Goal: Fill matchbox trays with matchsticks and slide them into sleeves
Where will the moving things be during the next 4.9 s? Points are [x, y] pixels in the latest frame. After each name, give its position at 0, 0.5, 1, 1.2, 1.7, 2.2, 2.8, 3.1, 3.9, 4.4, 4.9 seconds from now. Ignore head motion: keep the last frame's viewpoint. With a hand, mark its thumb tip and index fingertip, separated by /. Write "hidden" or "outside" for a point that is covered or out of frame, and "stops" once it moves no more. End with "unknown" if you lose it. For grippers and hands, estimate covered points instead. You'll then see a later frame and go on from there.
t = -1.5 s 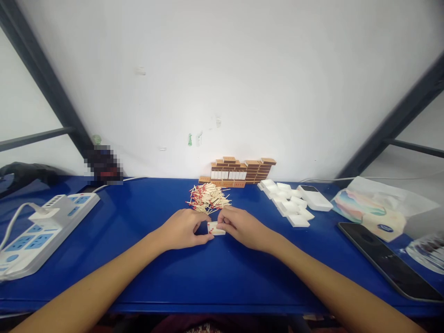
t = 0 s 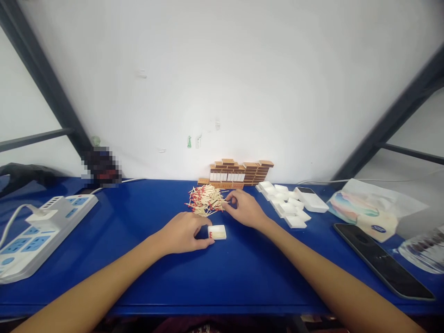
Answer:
white matchbox tray: [217, 232] [217, 231] [216, 230] [216, 230] [216, 230] [216, 230] [215, 230] [216, 229] [216, 229] [216, 230] [211, 212]
red-tipped matchstick: hidden hidden hidden [226, 200] [231, 195] [217, 224] [217, 227] hidden hidden hidden hidden
left hand: [212, 242]/[211, 233] [212, 239]/[211, 231] [212, 239]/[210, 232] [212, 238]/[211, 230] [211, 238]/[211, 230] [212, 239]/[211, 228] [211, 238]/[210, 229] [211, 238]/[211, 229] [212, 238]/[210, 229] [211, 238]/[210, 230] [207, 220]/[204, 210]
right hand: [224, 203]/[228, 202] [229, 204]/[228, 205] [226, 207]/[225, 207] [228, 206]/[227, 207] [236, 197]/[238, 201] [225, 227]/[225, 229] [225, 227]/[221, 230] [226, 225]/[222, 227] [223, 228]/[220, 228] [222, 229]/[222, 233] [228, 220]/[230, 222]

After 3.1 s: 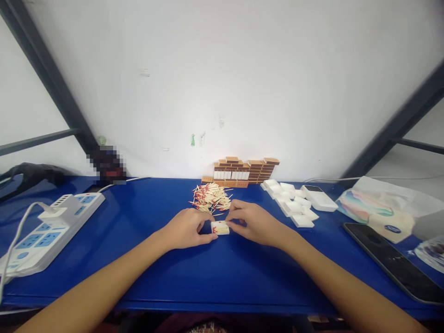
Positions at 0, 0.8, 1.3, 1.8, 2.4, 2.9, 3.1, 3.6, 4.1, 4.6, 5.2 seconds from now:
white matchbox tray: [220, 228] [220, 228] [220, 228] [215, 210] [219, 224] [220, 229] [222, 229] [220, 229] [220, 229] [223, 235] [222, 233]
red-tipped matchstick: hidden hidden hidden [223, 227] [226, 211] [221, 224] hidden hidden hidden hidden hidden
left hand: [215, 237]/[215, 227] [216, 236]/[214, 227] [216, 236]/[214, 228] [211, 219]/[208, 209] [214, 232]/[213, 224] [217, 238]/[215, 229] [218, 235]/[216, 228] [216, 238]/[216, 227] [217, 237]/[214, 228] [218, 244]/[218, 234] [217, 242]/[217, 233]
right hand: [230, 224]/[227, 226] [227, 227]/[225, 227] [226, 228]/[226, 231] [232, 219]/[234, 220] [233, 211]/[235, 214] [228, 221]/[230, 225] [235, 210]/[234, 213] [234, 212]/[235, 214] [224, 222]/[226, 225] [227, 214]/[224, 213] [227, 206]/[225, 208]

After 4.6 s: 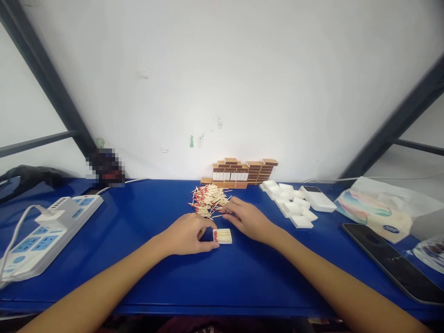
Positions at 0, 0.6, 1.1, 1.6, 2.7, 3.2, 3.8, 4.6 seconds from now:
white matchbox tray: [222, 237] [221, 234] [217, 222] [215, 220] [218, 229] stops
red-tipped matchstick: hidden [223, 207] [219, 209] [215, 218] hidden hidden hidden hidden
red-tipped matchstick: hidden hidden hidden hidden [227, 213] [231, 216] [232, 215] [217, 225]
left hand: [217, 246]/[217, 235] [216, 244]/[216, 235] [214, 232]/[212, 223] [214, 227]/[210, 222] [214, 238]/[214, 228] [214, 234]/[213, 223] [213, 233]/[212, 223] [215, 235]/[209, 229]
right hand: [226, 215]/[223, 214] [226, 207]/[224, 209] [222, 210]/[223, 211] [218, 216]/[219, 217] [233, 211]/[237, 214] [235, 214]/[239, 216] [235, 213]/[239, 217] [221, 226]/[222, 227]

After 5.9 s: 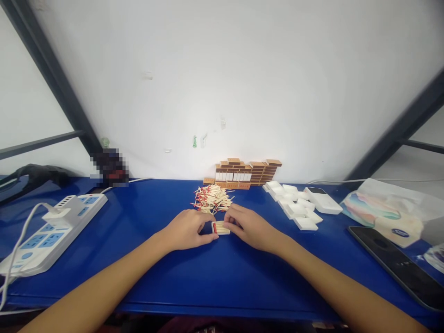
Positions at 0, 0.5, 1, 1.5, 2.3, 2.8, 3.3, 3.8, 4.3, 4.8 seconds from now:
red-tipped matchstick: hidden hidden hidden [226, 214] [229, 216] [219, 225] [219, 226] hidden hidden hidden
right hand: [225, 223]/[228, 227] [237, 209]/[239, 211] [232, 210]/[233, 211] [231, 213]/[233, 214] [235, 215]/[239, 219] [224, 225]/[227, 228] [224, 225]/[227, 227] [225, 224]/[226, 225] [239, 205]/[239, 209] [233, 210]/[234, 212]

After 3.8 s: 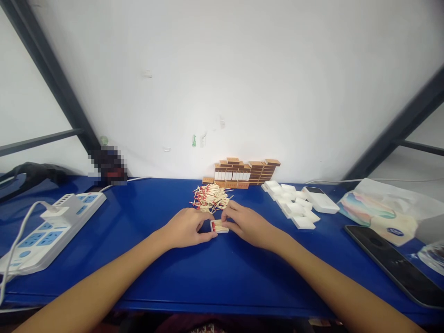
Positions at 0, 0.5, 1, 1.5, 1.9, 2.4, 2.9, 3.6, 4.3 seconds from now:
red-tipped matchstick: hidden hidden [228, 211] [230, 213] [220, 224] hidden hidden hidden hidden
right hand: [224, 223]/[225, 224] [238, 205]/[238, 208] [232, 209]/[233, 211] [235, 210]/[237, 213] [226, 222]/[229, 224] [229, 224]/[229, 225] [228, 220]/[228, 224] stops

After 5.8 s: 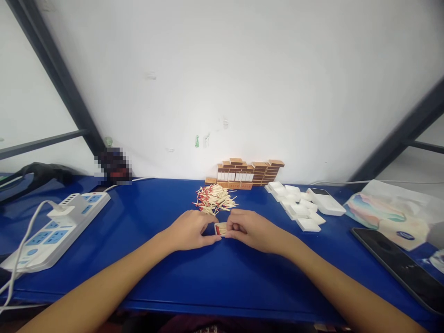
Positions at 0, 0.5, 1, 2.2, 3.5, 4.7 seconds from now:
red-tipped matchstick: hidden hidden hidden hidden [228, 213] [223, 229]
right hand: [227, 233]/[232, 234] [228, 230]/[229, 234] [228, 229]/[229, 231] [229, 213]/[236, 220] [233, 211]/[237, 216] [227, 228]/[228, 231]

